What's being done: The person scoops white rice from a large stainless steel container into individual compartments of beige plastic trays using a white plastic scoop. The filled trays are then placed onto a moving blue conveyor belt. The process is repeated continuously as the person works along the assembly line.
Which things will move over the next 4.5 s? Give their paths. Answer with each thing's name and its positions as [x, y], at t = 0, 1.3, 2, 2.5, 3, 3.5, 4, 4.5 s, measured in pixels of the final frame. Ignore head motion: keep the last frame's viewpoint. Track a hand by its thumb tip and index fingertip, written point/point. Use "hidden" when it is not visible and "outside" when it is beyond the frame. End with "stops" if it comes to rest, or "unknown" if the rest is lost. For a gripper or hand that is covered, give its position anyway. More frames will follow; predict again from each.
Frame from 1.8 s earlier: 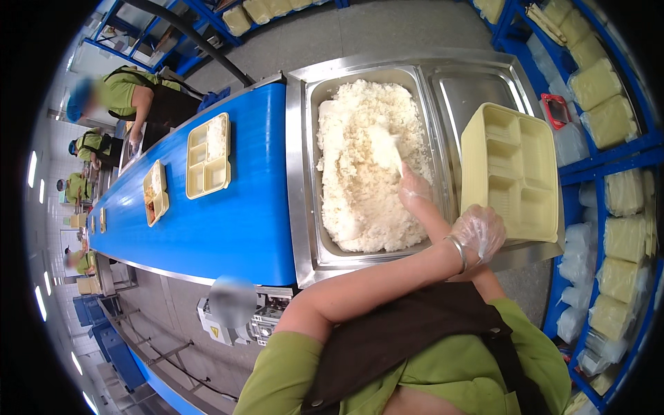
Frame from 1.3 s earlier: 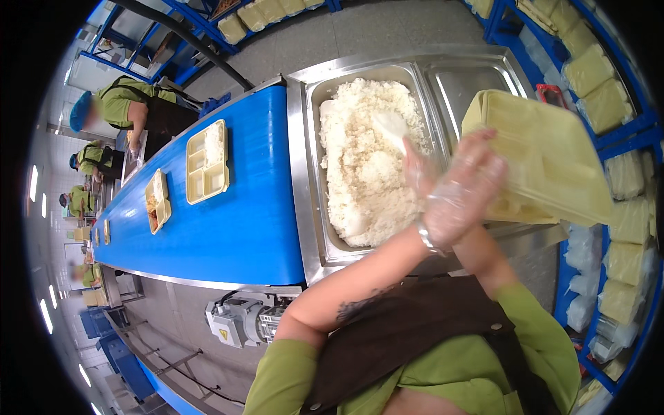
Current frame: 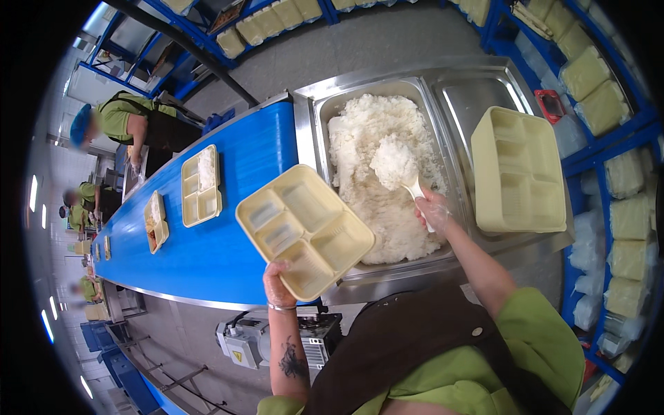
white plastic rice scoop: [410, 183] [395, 182] [383, 196] [362, 116] [364, 130] [401, 161] [400, 175] [419, 193]
beige compartment tray: [304, 230] [357, 254] [293, 260] [230, 249] [221, 193] [208, 174] stops
left hand: [286, 263]/[289, 244] [332, 249]/[340, 236] [288, 270]/[292, 262] [276, 278]/[259, 265] [279, 242]/[269, 236] [262, 210]/[245, 195] [276, 236]/[260, 219] [306, 243]/[291, 224]
right hand: [417, 200]/[411, 195] [423, 203]/[414, 192] [410, 220]/[399, 213] [382, 119]/[374, 114] [369, 139]/[370, 138] [413, 168]/[411, 157] [411, 186]/[407, 172] [431, 210]/[422, 192]

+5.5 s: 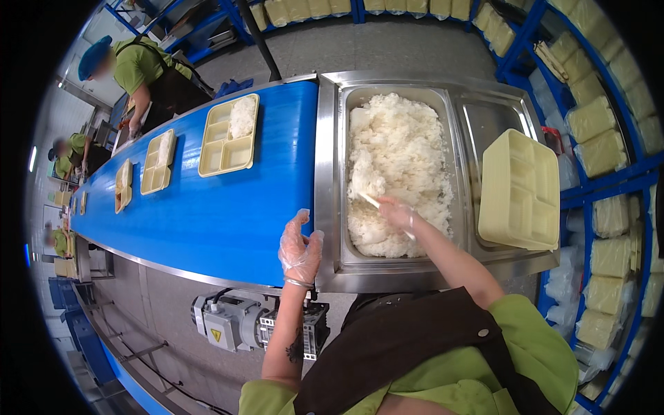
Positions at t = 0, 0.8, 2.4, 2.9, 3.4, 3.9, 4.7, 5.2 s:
white plastic rice scoop: [373, 201] [386, 192] [440, 254] [402, 197] [424, 196] [430, 177] [416, 159] [397, 182]
beige compartment tray: [530, 189] [530, 189] [550, 181] [261, 185] [292, 191] [382, 183] [362, 194] [333, 200]
left hand: [316, 233]/[306, 213] [344, 230]/[340, 208] [511, 178]/[503, 163] [263, 253]/[256, 221] [277, 241]/[281, 215] [362, 207]/[351, 179] [340, 220]/[338, 192] [308, 235]/[317, 210]
right hand: [382, 206]/[380, 202] [399, 203]/[395, 191] [436, 234]/[430, 237] [399, 184]/[398, 189] [424, 187]/[422, 194] [429, 180]/[429, 170] [430, 174]/[420, 172] [414, 191]/[407, 195]

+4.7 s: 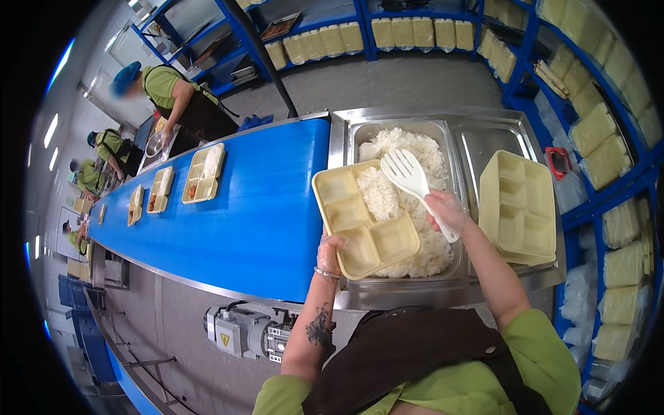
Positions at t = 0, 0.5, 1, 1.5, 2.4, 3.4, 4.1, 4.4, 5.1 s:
white plastic rice scoop: [414, 185] [397, 206] [421, 223] [443, 239] [411, 200] hidden [404, 175] [411, 177] [386, 215]
beige compartment tray: [366, 218] [341, 224] [281, 202] [265, 188] [233, 175] stops
beige compartment tray: [524, 206] [524, 206] [524, 206] [524, 206] [524, 206] [481, 177] [371, 204] [377, 210] [343, 225]
left hand: [345, 240]/[345, 216] [317, 255]/[327, 233] [252, 217]/[250, 212] [281, 217]/[277, 215] [487, 257]/[505, 239] [416, 213]/[420, 187] [355, 229]/[348, 204] [356, 233]/[358, 208] [313, 256]/[322, 246]
right hand: [427, 197]/[419, 197] [412, 214]/[407, 218] [430, 235]/[427, 237] [447, 251]/[444, 252] [412, 203]/[411, 208] [428, 213]/[426, 218] [416, 204]/[415, 187] [421, 202]/[421, 187] [410, 232]/[401, 227]

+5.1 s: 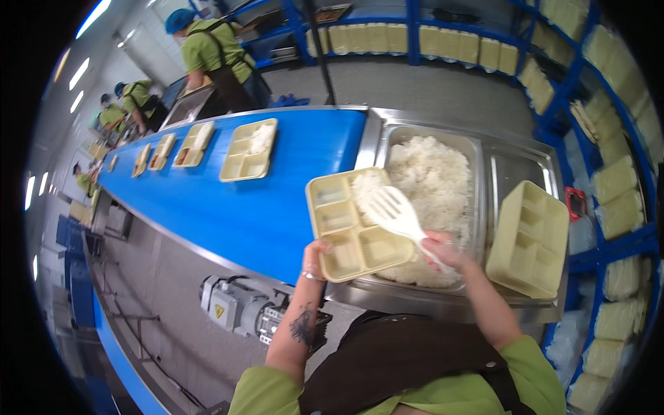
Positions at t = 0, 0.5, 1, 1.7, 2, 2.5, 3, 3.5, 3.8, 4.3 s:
white plastic rice scoop: [403, 221] [414, 223] [414, 219] [437, 236] [429, 280] [444, 256] [437, 225] [439, 207] [444, 211] [443, 195]
beige compartment tray: [359, 223] [290, 245] [277, 240] [300, 157] [281, 156] stops
beige compartment tray: [536, 238] [536, 238] [536, 238] [536, 238] [536, 238] [543, 240] [467, 152] [314, 197] [373, 212] [407, 215]
left hand: [322, 248]/[333, 240] [266, 259]/[256, 251] [312, 280]/[306, 277] [309, 197]/[304, 185] [444, 247]/[456, 227] [507, 283]/[510, 275] [398, 170]/[405, 157] [294, 242]/[304, 223] [347, 235]/[354, 214] [384, 233]/[386, 207]
right hand: [423, 243]/[415, 236] [425, 241]/[424, 246] [423, 236]/[424, 239] [439, 256]/[437, 256] [431, 259]/[427, 261] [447, 280]/[446, 275] [431, 238]/[429, 239] [438, 217]/[435, 220] [444, 222]/[441, 214] [448, 222]/[450, 208]

